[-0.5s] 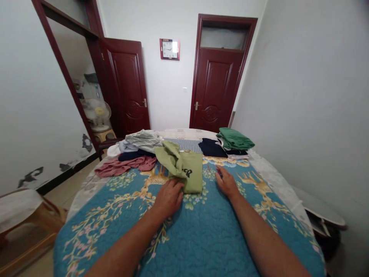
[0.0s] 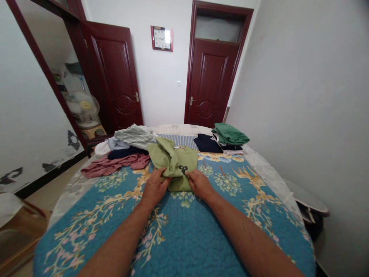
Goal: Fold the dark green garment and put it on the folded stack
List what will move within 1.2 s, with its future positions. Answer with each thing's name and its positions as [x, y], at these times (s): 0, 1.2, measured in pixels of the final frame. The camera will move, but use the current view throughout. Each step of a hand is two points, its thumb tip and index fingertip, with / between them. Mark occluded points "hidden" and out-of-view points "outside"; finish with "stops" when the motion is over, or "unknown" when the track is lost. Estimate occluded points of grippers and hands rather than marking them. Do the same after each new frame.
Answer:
light green printed T-shirt: [174, 164] [178, 171]
left hand: [169, 177]/[168, 168] [166, 183]/[160, 192]
right hand: [190, 179]/[185, 175] [212, 167]/[212, 165]

